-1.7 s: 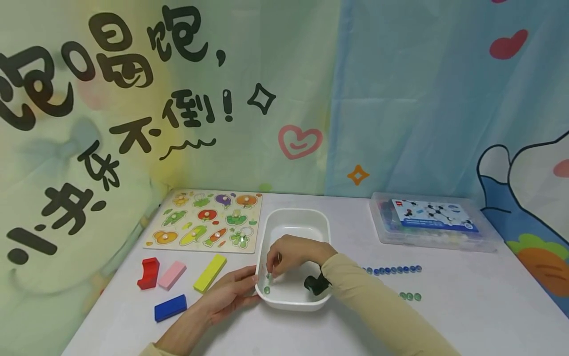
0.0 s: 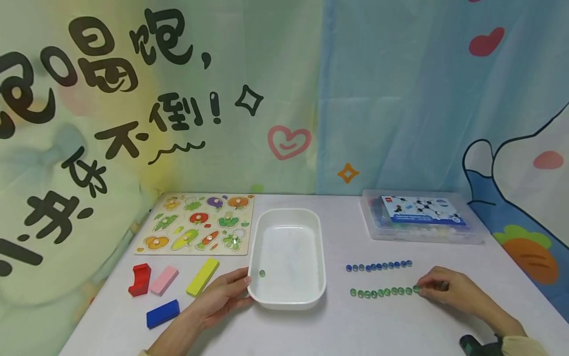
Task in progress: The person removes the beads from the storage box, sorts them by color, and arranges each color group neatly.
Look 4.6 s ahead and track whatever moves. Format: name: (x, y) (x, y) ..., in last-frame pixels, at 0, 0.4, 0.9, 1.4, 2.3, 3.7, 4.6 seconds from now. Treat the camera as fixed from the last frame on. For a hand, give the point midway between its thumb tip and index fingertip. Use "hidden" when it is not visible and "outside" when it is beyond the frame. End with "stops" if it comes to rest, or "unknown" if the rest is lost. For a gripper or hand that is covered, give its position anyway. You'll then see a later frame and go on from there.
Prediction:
green glass bead: (262, 273) (262, 273) (262, 273) (262, 273) (259, 274) (319, 252) hidden
right hand: (420, 286) (420, 287) (409, 264) (319, 235) (270, 271) (329, 249) unknown

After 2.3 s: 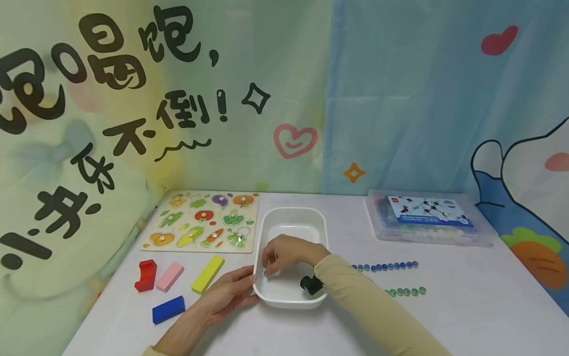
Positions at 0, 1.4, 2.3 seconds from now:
green glass bead: (266, 273) (329, 251) hidden
right hand: (275, 269) (335, 249) unknown

